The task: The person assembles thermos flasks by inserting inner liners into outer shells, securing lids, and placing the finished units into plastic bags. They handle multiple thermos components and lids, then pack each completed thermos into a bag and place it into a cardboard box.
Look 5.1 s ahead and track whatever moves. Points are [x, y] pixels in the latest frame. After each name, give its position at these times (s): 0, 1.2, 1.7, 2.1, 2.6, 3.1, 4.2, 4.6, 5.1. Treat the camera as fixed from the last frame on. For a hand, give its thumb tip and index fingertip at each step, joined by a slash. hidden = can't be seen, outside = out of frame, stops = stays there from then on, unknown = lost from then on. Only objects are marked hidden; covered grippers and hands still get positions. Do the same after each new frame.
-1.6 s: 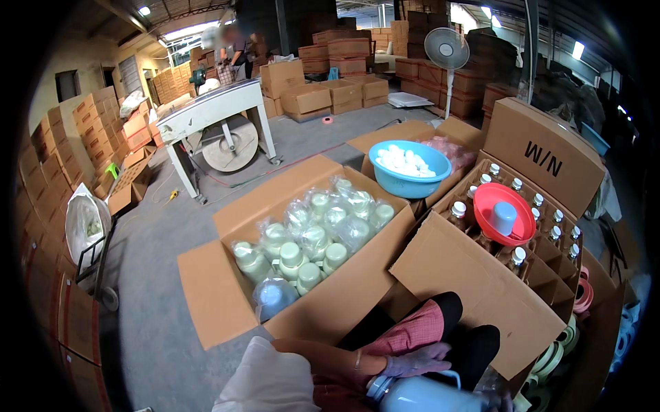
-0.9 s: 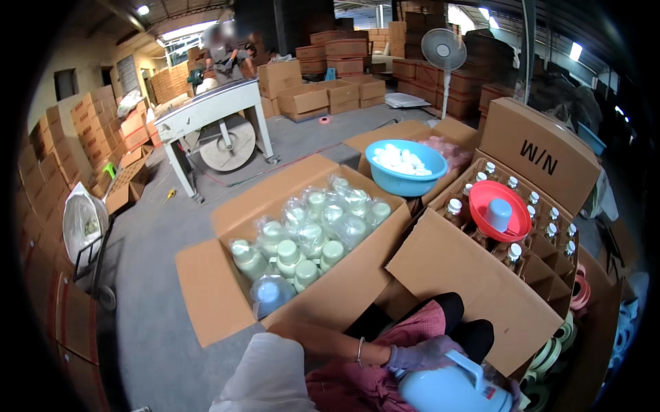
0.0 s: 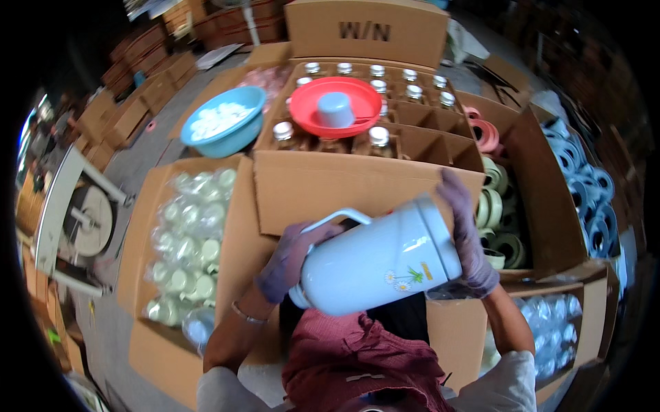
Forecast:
blue thermos flask: [371, 260] [328, 225] [240, 148] [287, 148] [292, 154] [289, 159] [260, 158] [275, 230] [325, 262]
blue cup lid: [334, 109] [334, 109] [333, 104] [345, 179] [356, 195] [350, 207] [331, 191] [304, 204] [269, 221]
blue thermos base: [438, 237] [368, 188] [200, 117] [243, 120] [243, 121] [240, 122] [207, 129] [269, 182] [354, 249]
red round tray: [335, 107] [335, 107] [335, 107] [335, 107] [335, 107] [335, 107] [335, 107] [346, 106] [346, 165]
red two-pronged wrench: [361, 121] [361, 121] [361, 121] [361, 121] [361, 121] [361, 121] [361, 121] [352, 117] [386, 247]
left hand: [338, 239]/[348, 230] [273, 229]/[277, 219] [245, 176]/[252, 156] [280, 180]/[303, 160] [282, 194]/[304, 174] [278, 200]/[295, 179] [261, 200]/[277, 180] [244, 249]/[254, 232] [287, 246]/[293, 237]
right hand: [439, 224]/[429, 193] [359, 204]/[337, 160] [341, 120]/[328, 84] [343, 211]/[365, 155] [365, 196]/[362, 183] [344, 232]/[353, 191] [317, 214]/[333, 175] [359, 123]/[354, 112] [380, 248]/[370, 235]

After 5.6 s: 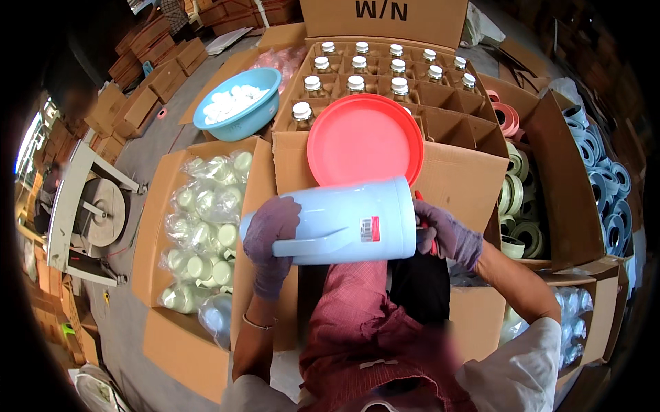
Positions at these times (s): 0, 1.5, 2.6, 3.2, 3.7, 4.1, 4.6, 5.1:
blue thermos flask: [338, 224] [330, 253] [390, 303] [393, 303] [402, 296] stops
blue cup lid: [247, 228] hidden [398, 238] [401, 237] [414, 239] stops
blue thermos base: [405, 217] [367, 250] [360, 352] [368, 352] hidden hidden hidden hidden
red two-pronged wrench: [426, 222] [393, 128] [475, 121] stops
clear plastic bag: [177, 298] [177, 298] [177, 298] [177, 298] [179, 299] [137, 267] [356, 160] [406, 123]
left hand: [289, 220]/[288, 214] [269, 234]/[277, 232] [234, 268]/[217, 256] [219, 261]/[205, 251] [180, 303]/[169, 297] [160, 235]/[163, 229] [317, 221]/[313, 155] [390, 166]/[389, 158]
right hand: [412, 196]/[419, 217] [389, 131]/[396, 131] [410, 231]/[398, 214] [404, 220]/[397, 211] [462, 191]/[457, 190] [353, 178]/[348, 158] [405, 103]/[400, 100] [442, 154]/[460, 118]

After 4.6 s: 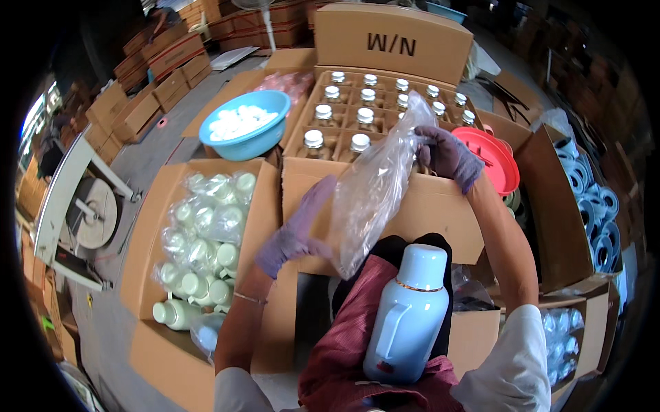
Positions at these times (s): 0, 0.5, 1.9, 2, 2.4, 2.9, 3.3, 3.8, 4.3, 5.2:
blue thermos flask: [407, 324] [407, 324] [402, 335] [342, 312] [137, 280] [180, 317] stops
blue cup lid: [423, 267] [423, 267] [417, 280] [306, 249] [88, 285] [175, 308] [181, 322] stops
blue thermos base: hidden hidden [390, 380] [365, 352] [182, 253] hidden hidden hidden hidden hidden
clear plastic bag: [373, 191] [417, 159] [408, 335] [348, 321] [133, 294] [176, 314] stops
green cup lid: [162, 311] [162, 311] [162, 311] [162, 311] [162, 311] [162, 311] [167, 302] [195, 260] [459, 157] [482, 163]
green thermos shell: [180, 314] [180, 314] [180, 314] [180, 314] [180, 314] [180, 314] [180, 314] [180, 314] [164, 306] [391, 308]
left hand: [335, 245]/[333, 182] [400, 198]/[399, 190] [307, 304]/[311, 289] [283, 311]/[285, 296] [139, 314]/[132, 302] [161, 320]/[160, 316] [178, 300]/[163, 300] [202, 263]/[185, 237] [163, 300]/[163, 301] [354, 368]/[378, 370]
right hand: [418, 139]/[413, 137] [451, 189]/[467, 156] [419, 403]/[421, 389] [475, 402]/[482, 389] [500, 382]/[506, 370] [503, 322]/[504, 314] [525, 328]/[527, 319] [268, 304]/[260, 245] [452, 173]/[459, 158] [391, 165]/[405, 143]

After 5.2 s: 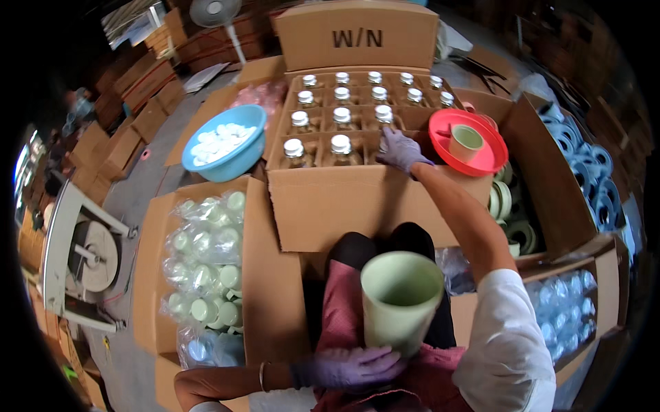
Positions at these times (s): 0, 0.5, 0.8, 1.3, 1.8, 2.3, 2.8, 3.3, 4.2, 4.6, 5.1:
green thermos shell: [399, 304] [402, 310] [402, 310] [362, 330] [390, 250] [401, 256] [418, 225] [389, 231] [406, 258] [388, 272] [413, 328]
silver glass inner liner: [386, 150] [383, 148] [366, 204] [392, 224] [413, 241] [419, 250] [456, 204] [409, 209] [436, 263] [425, 288] [411, 318]
left hand: [373, 369]/[397, 367] [325, 146]/[368, 136] [325, 162]/[330, 143] [313, 332]/[306, 308] [366, 270]/[368, 243] [376, 282]/[376, 256] [382, 265]/[382, 240] [388, 276]/[387, 252] [369, 249]/[368, 228] [341, 232]/[355, 218] [421, 276]/[398, 249]
right hand: [378, 159]/[388, 135] [422, 161]/[424, 122] [433, 256]/[426, 216] [423, 377]/[429, 303] [442, 289]/[470, 201] [440, 268]/[444, 198] [475, 219]/[489, 156] [404, 215]/[406, 157] [453, 307]/[485, 201] [440, 348]/[453, 310] [413, 292]/[386, 269]

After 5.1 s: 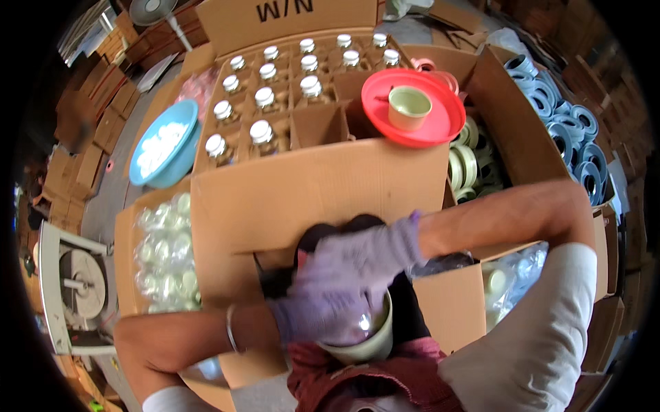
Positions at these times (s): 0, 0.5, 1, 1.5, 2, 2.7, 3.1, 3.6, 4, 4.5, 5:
green thermos shell: [359, 330] [333, 339] [357, 313] [355, 320] stops
silver glass inner liner: [354, 320] [355, 310] [357, 300] [348, 296] [348, 296] [348, 296] [348, 296] [348, 296] [348, 296] [348, 296] hidden
green thermos base: hidden hidden hidden [485, 196] [373, 185] [327, 199] [311, 195] [353, 193] [308, 208] [355, 245] [342, 297]
left hand: [365, 268]/[336, 239] [389, 296]/[374, 261] [354, 307]/[367, 282] [378, 233]/[382, 210] [375, 217]/[358, 170] [311, 226]/[311, 184] [292, 210]/[304, 181] [366, 257]/[356, 202] [247, 216]/[280, 182] [347, 303]/[351, 247] [332, 340]/[343, 293]
right hand: [348, 298]/[313, 275] [344, 335]/[297, 308] [423, 237]/[424, 210] [475, 220]/[485, 213] [380, 234]/[390, 199] [349, 219]/[338, 183] [342, 183]/[343, 243] [348, 241]/[330, 187] [325, 213]/[279, 213] [388, 226]/[359, 228] [366, 258]/[343, 258]

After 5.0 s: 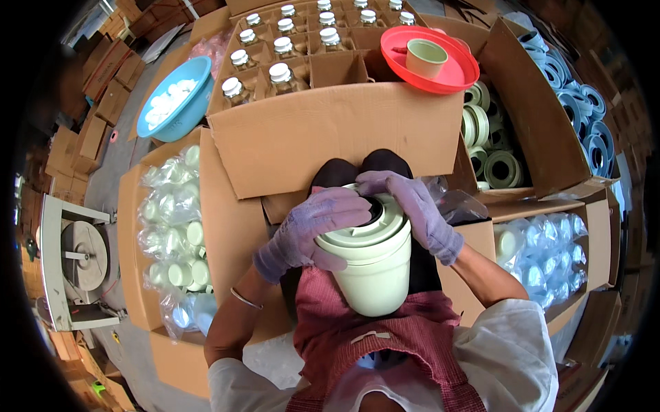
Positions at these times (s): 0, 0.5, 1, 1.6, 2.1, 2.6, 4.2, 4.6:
red two-pronged wrench: [401, 50] [401, 50] [401, 50] [401, 50] [401, 50] [401, 50] [401, 50] [423, 63]
green cup lid: [426, 59] [426, 59] [426, 59] [426, 59] [426, 59] [426, 59] [400, 134] hidden
green thermos shell: [370, 264] [377, 267] [401, 268] [405, 254] [398, 244] [391, 233] [317, 80] [313, 183]
green thermos base: [363, 220] [388, 237] [471, 273] [487, 238] [482, 228] [467, 209] [245, 33] [334, 144]
left hand: [350, 269]/[365, 214] [356, 202]/[360, 174] [405, 299]/[418, 290] [369, 227]/[374, 216] [352, 219]/[358, 208] [344, 227]/[351, 213] [318, 128]/[338, 108] [253, 186]/[258, 176]
right hand: [389, 181]/[364, 185] [406, 296]/[390, 264] [467, 219]/[439, 231] [491, 251]/[475, 202] [474, 276]/[458, 198] [475, 259]/[452, 161] [422, 134]/[399, 134] [410, 57]/[414, 45]

